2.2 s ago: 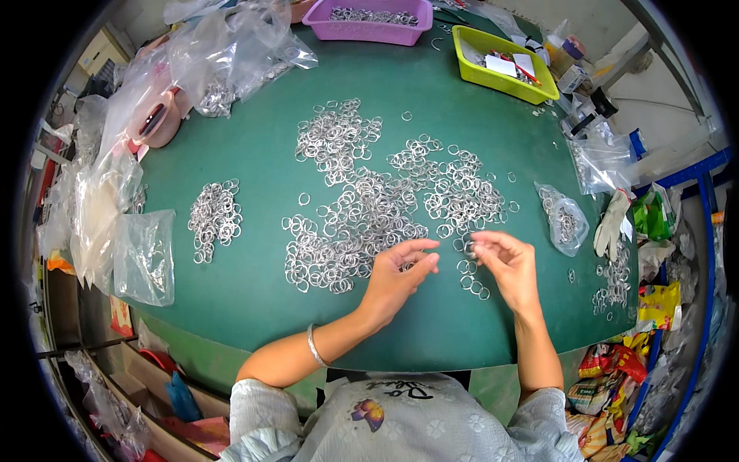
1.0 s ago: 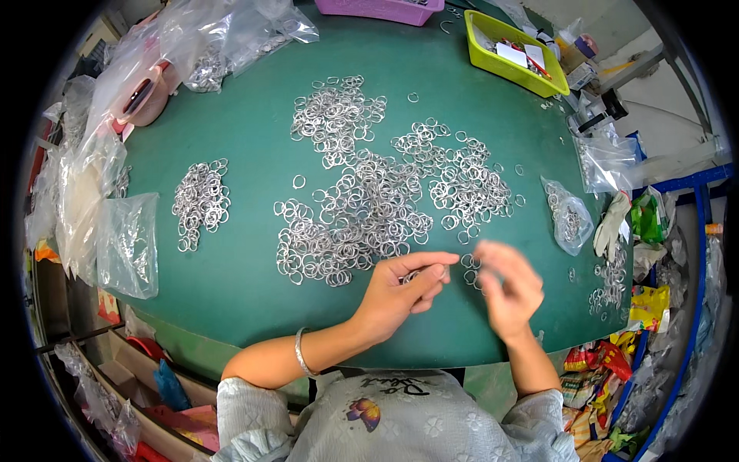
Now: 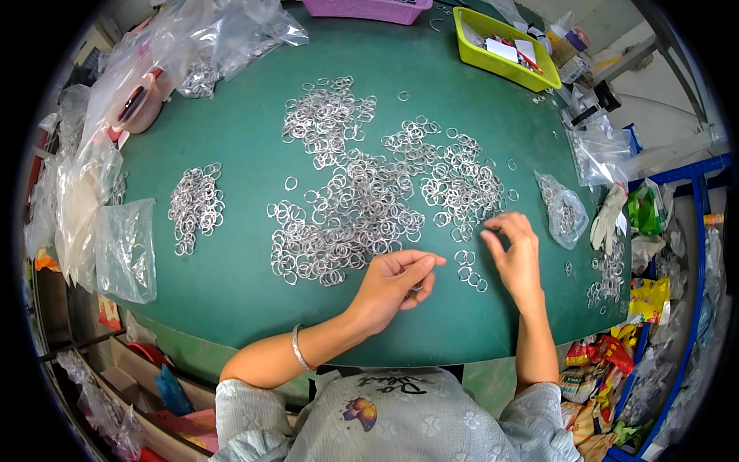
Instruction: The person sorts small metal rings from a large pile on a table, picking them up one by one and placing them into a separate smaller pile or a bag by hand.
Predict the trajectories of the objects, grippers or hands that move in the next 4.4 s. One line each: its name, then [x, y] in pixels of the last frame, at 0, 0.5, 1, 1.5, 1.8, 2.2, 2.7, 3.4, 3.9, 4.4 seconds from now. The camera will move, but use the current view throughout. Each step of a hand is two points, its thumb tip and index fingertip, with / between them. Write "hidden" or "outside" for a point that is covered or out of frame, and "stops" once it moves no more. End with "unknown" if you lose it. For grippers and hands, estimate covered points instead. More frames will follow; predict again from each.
small silver ring: [485, 224] [552, 255] [585, 273] hidden hidden hidden hidden hidden hidden hidden
small silver ring: hidden [495, 226] [495, 226] [497, 226] [470, 266] [455, 283] [459, 291] [549, 247] [591, 229] hidden
left hand: [431, 259]/[443, 264] [424, 260]/[436, 267] [423, 262]/[433, 271] [422, 258]/[432, 261] [434, 273]/[442, 265] [445, 290]/[451, 271] [451, 304]/[456, 281] [441, 284]/[449, 267] [438, 280]/[446, 271] [437, 277]/[444, 269]
right hand: [488, 235]/[491, 224] [561, 259]/[558, 260] [579, 275]/[584, 273] [496, 238]/[501, 234] [472, 275]/[476, 267] [460, 288]/[465, 278] [466, 292]/[460, 291] [554, 252]/[546, 252] [589, 229]/[586, 229] [477, 260]/[481, 251]

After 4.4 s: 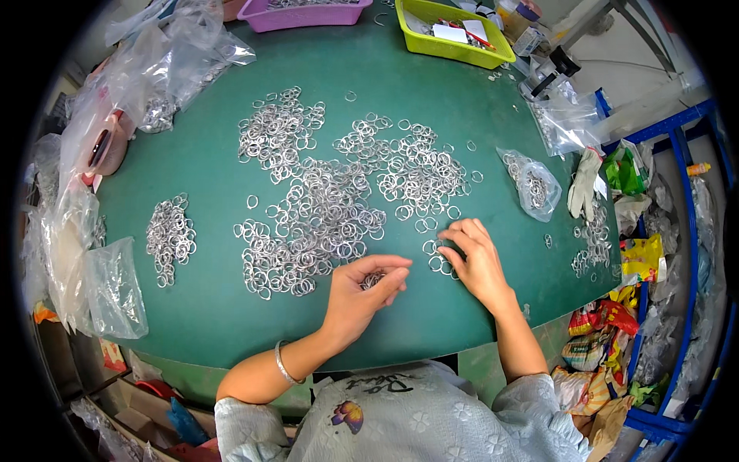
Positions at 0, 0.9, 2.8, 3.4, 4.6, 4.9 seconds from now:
bunch of silver rings: [372, 280] [388, 290] [374, 295] [379, 282] [382, 289] [383, 291]
small silver ring: [443, 244] [419, 279] hidden hidden hidden hidden
small silver ring: hidden [426, 247] [426, 247] [432, 239] [413, 274] [412, 279]
left hand: [402, 273]/[409, 264] [420, 291]/[427, 275] [399, 283]/[387, 297] [405, 268]/[417, 272] [414, 287]/[419, 265] [415, 293]/[421, 265]
right hand: [446, 248]/[449, 238] [429, 289]/[423, 277] [437, 251]/[439, 237] [438, 248]/[443, 239] [425, 284]/[428, 273] [427, 292]/[422, 277]

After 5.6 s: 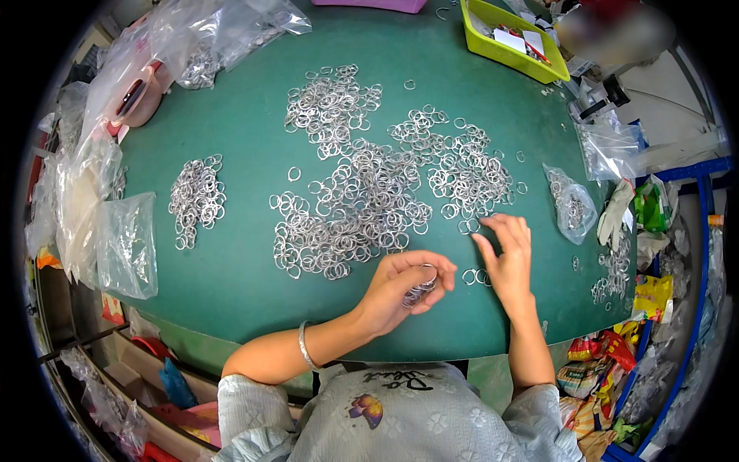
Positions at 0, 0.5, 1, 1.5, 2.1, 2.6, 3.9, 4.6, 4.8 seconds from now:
bunch of silver rings: [417, 289] [416, 295] [421, 277] [421, 279] [422, 282] [413, 273] [409, 270] [418, 274] [421, 278]
small silver ring: [473, 225] [485, 226] [461, 276] [463, 274] [469, 277] [599, 238] hidden hidden hidden
small silver ring: hidden hidden hidden hidden hidden hidden [520, 228] [461, 270] [463, 274]
left hand: [434, 268]/[452, 271] [440, 259]/[453, 277] [453, 280]/[455, 269] [455, 285]/[458, 279] [453, 278]/[463, 284] [446, 267]/[453, 275] [435, 258]/[444, 265] [447, 271]/[456, 254] [452, 277]/[464, 263]
right hand: [481, 236]/[488, 223] [484, 233]/[489, 229] [474, 266]/[462, 269] [469, 277]/[467, 273] [472, 280]/[471, 278] [589, 227]/[592, 224] [522, 233]/[524, 220] [470, 268]/[462, 267] [470, 271]/[463, 270]

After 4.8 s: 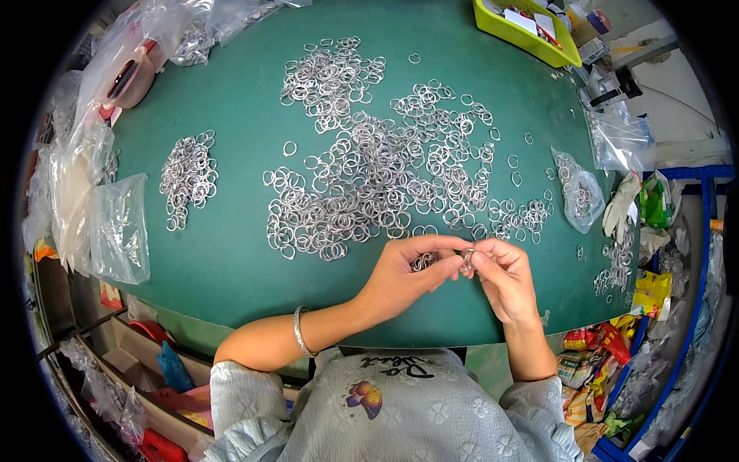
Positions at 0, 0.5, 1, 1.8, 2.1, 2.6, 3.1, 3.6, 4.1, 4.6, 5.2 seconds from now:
bunch of silver rings: [423, 261] [424, 267] [432, 285] [430, 300] [427, 312] [425, 335] [427, 341] [428, 335] [434, 299] [433, 296] [430, 277]
small silver ring: [468, 259] [473, 267] [482, 291] [483, 312] [480, 311] [477, 332] [481, 339] [483, 331] [470, 298] hidden hidden
left hand: [456, 262]/[469, 247] [460, 270]/[474, 255] [467, 300]/[482, 282] [469, 315]/[480, 301] [473, 326]/[475, 304] [465, 342]/[463, 327] [471, 352]/[467, 335] [472, 345]/[473, 323] [461, 297]/[472, 288] [449, 271]/[461, 275] [452, 243]/[461, 244]
right hand: [475, 256]/[468, 254] [478, 264]/[473, 264] [485, 289]/[482, 288] [493, 305]/[483, 308] [489, 303]/[478, 304] [488, 321]/[489, 316] [489, 325]/[493, 323] [493, 323]/[499, 317] [475, 300]/[481, 288] [501, 240]/[506, 227] [484, 237]/[488, 227]

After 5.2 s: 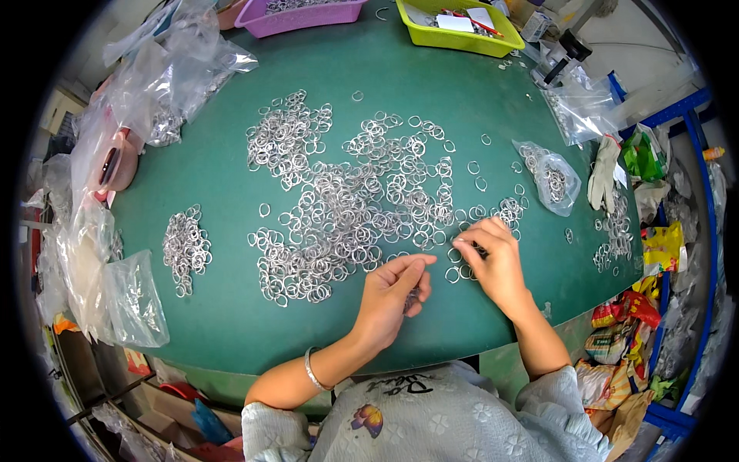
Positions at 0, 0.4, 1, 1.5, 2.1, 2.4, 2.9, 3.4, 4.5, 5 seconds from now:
bunch of silver rings: [410, 299] [411, 294] [411, 299] [408, 298] [402, 296] [401, 293] [396, 286] [407, 293] stops
small silver ring: [455, 253] [448, 283] [452, 287] [472, 268] [516, 234] hidden hidden hidden hidden hidden
small silver ring: hidden hidden hidden hidden hidden hidden [468, 231] [446, 280] [578, 203] hidden
left hand: [423, 264]/[434, 262] [444, 297]/[448, 272] [445, 300]/[449, 285] [442, 298]/[447, 280] [432, 284]/[441, 292] [429, 279]/[439, 288] [425, 273]/[434, 281] [439, 291]/[445, 266] [438, 296]/[446, 280] [437, 294]/[445, 282]
right hand: [459, 249]/[461, 238] [458, 279]/[445, 281] [459, 283]/[443, 289] [482, 271]/[473, 279] [520, 244]/[523, 232] [486, 256]/[485, 233] [469, 237]/[473, 229] [458, 276]/[445, 279] [574, 205]/[577, 202] [525, 178]/[525, 176]

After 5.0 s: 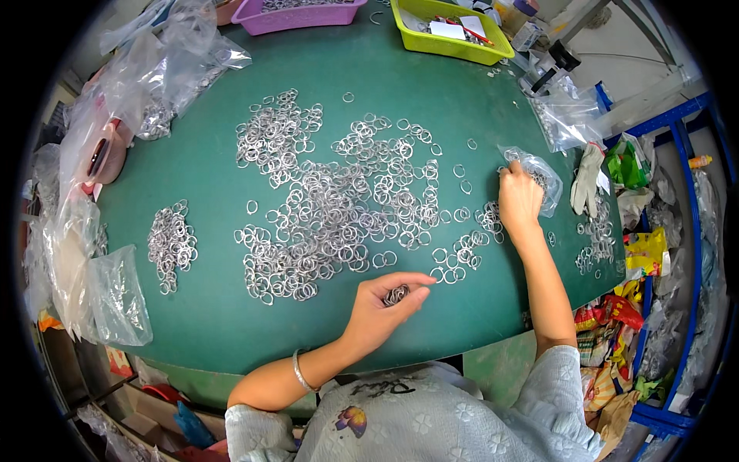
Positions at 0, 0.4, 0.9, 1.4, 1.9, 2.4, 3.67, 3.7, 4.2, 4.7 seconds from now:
bunch of silver rings: [396, 296] [396, 298] [385, 287] [382, 285] [385, 289] [386, 286] [390, 290] [389, 290] [395, 297] [390, 288]
small silver ring: [502, 170] [499, 170] [527, 181] [592, 254] hidden hidden hidden hidden hidden hidden
small silver ring: hidden hidden hidden hidden [466, 189] [460, 196] [427, 277] [428, 278] [436, 288] [553, 186]
left hand: [423, 293]/[430, 281] [422, 295]/[429, 285] [409, 285]/[417, 275] [408, 279]/[416, 272] [409, 281]/[420, 280] [411, 278]/[419, 271] [422, 287]/[425, 271] [422, 287]/[424, 272] [428, 294]/[435, 275] [420, 282]/[429, 273]
right hand: [509, 183]/[509, 180] [507, 186]/[505, 178] [521, 189]/[527, 186] [588, 254]/[592, 252] [473, 222]/[480, 198] [467, 204]/[466, 203] [440, 275]/[431, 281] [439, 274]/[431, 281] [447, 286]/[444, 290] [540, 186]/[541, 183]

